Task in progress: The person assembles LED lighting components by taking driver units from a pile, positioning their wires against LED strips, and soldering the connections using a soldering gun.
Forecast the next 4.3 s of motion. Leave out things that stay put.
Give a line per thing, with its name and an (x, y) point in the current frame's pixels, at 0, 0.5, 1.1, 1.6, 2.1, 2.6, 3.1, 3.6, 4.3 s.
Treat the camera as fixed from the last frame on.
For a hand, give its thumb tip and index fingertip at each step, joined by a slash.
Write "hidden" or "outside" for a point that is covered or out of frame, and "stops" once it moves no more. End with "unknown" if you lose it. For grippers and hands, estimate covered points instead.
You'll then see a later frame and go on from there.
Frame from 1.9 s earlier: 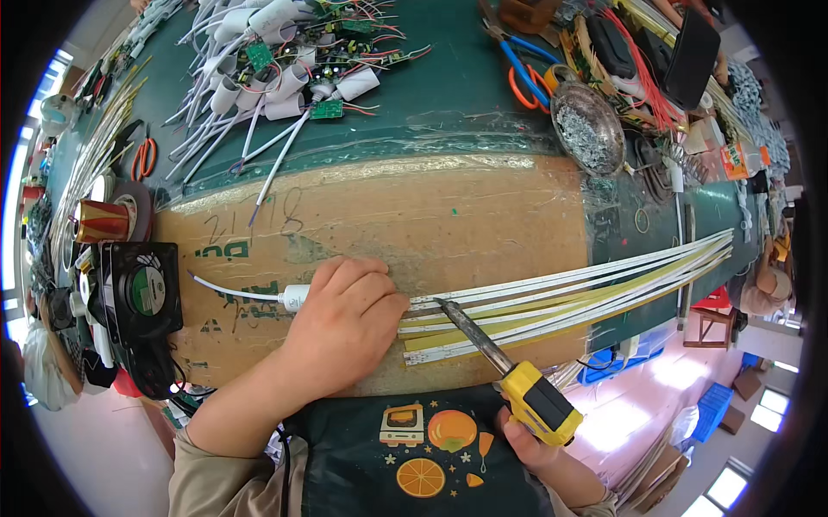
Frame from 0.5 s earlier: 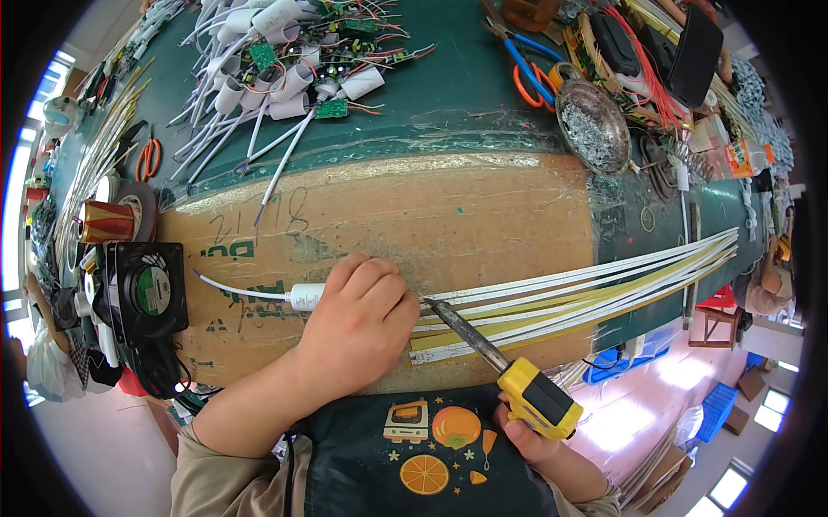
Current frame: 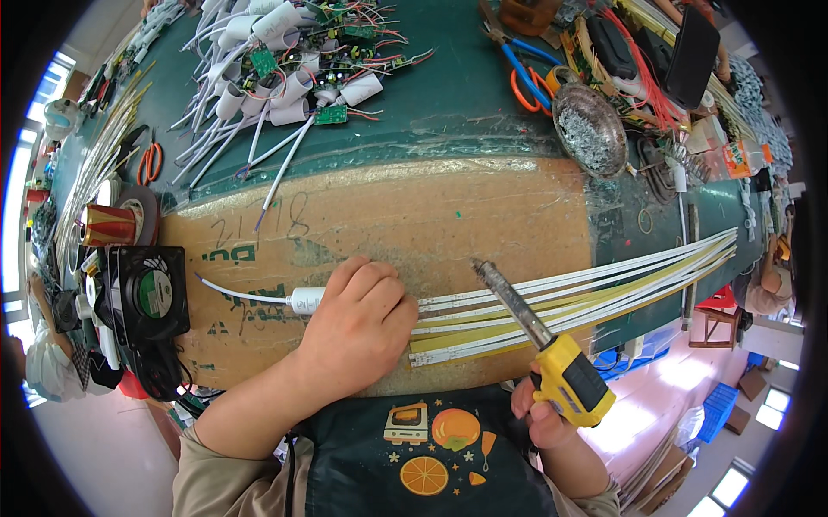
yellow soldering gun: (560, 362) (581, 327) (582, 319) stops
LED driver with white cap and cable: (307, 301) (306, 300) (305, 301) (275, 304) (300, 252) (327, 204) stops
LED driver with white cap and cable: (288, 111) (288, 111) (288, 111) (288, 111) (288, 111) (296, 156) (306, 209) (321, 266) (321, 262)
long white LED strip: (580, 273) (580, 273) (580, 273) (588, 271) (590, 195) stops
left hand: (395, 324)/(409, 305) (395, 319)/(408, 304) (395, 321)/(407, 307) (365, 314)/(385, 287) (380, 169)/(379, 140) (345, 133)/(356, 112) (326, 135)/(328, 115) (368, 341)/(380, 325) (374, 337)/(392, 315)
right hand: (521, 409)/(528, 363) (554, 380)/(549, 330) (560, 376)/(549, 326) stops

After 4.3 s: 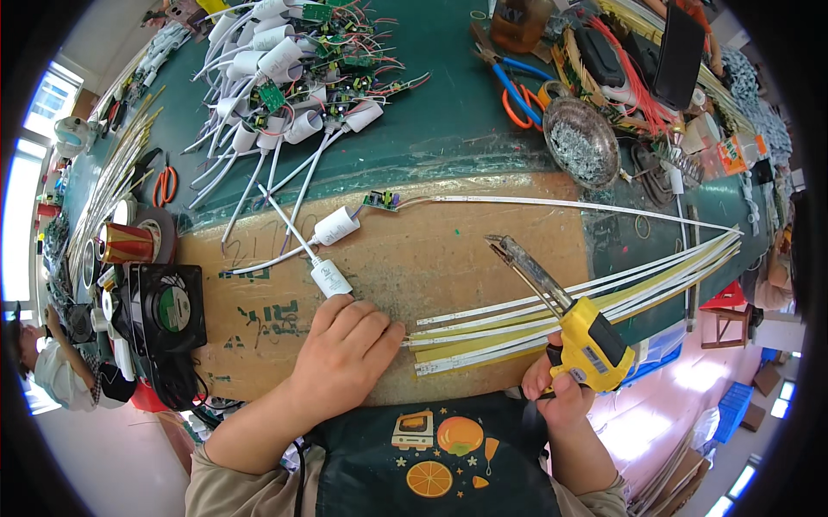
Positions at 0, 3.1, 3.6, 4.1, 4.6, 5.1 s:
yellow soldering gun: (582, 323) (516, 394) (528, 397) stops
right hand: (559, 380)/(551, 331) (495, 434)/(502, 426) (501, 438)/(506, 424) (503, 438)/(508, 427) (505, 436)/(508, 423) (505, 435)/(510, 417)

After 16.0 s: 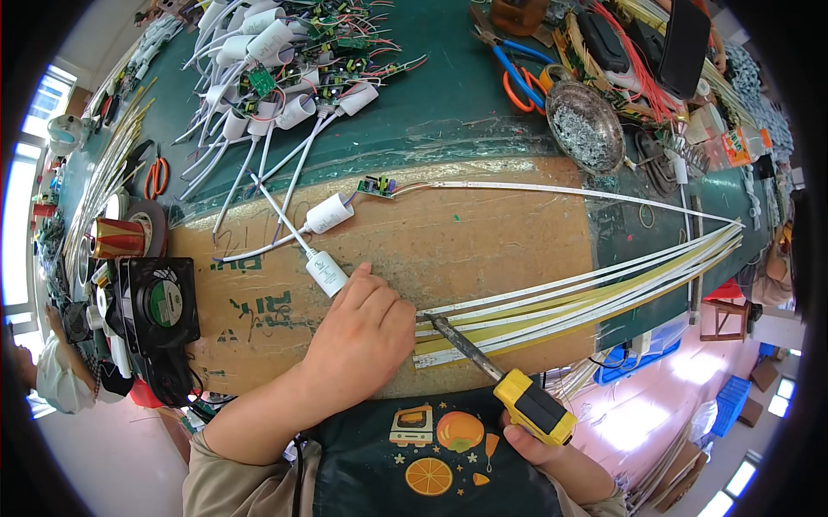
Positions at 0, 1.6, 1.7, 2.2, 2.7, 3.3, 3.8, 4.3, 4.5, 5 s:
yellow soldering gun: (516, 390) (523, 389) (523, 389) (574, 364) (600, 324) (605, 320) stops
LED driver with white cap and cable: (327, 273) (328, 272) (327, 272) (328, 272) (326, 272) (292, 217) (306, 231) stops
long white LED strip: (586, 275) (586, 275) (586, 275) (586, 275) (586, 275) (586, 210) (584, 225) stops
bunch of white and yellow LED strips: (589, 304) (589, 304) (589, 304) (589, 304) (589, 304) (589, 304) (609, 291) stops
left hand: (400, 325)/(404, 315) (404, 327)/(406, 316) (403, 328)/(406, 317) (402, 327)/(405, 316) (402, 326)/(405, 317) (387, 244)/(389, 229) (406, 342)/(407, 331) (403, 322)/(399, 316) (403, 332)/(395, 329) (405, 341)/(407, 331)
right hand: (496, 431)/(501, 411) (502, 431)/(508, 422) (501, 431)/(508, 423) (533, 408)/(541, 374) (577, 379)/(568, 329) stops

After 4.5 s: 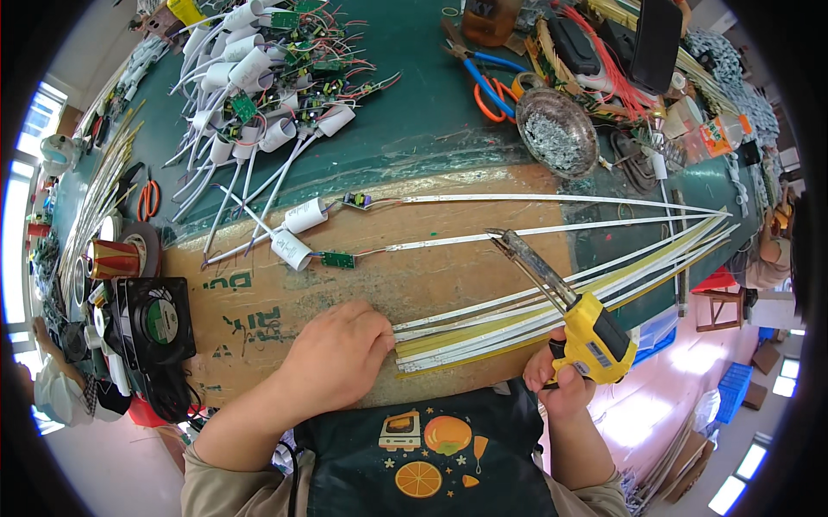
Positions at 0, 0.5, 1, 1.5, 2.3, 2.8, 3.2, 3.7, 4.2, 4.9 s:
left hand: (388, 341)/(381, 338) (391, 350)/(392, 340) (400, 368)/(403, 355) (391, 352)/(391, 345) (391, 364)/(390, 358) (399, 363)/(392, 350) (400, 365)/(392, 345) (398, 368)/(395, 346) (377, 370)/(385, 359) (359, 421)/(351, 409)

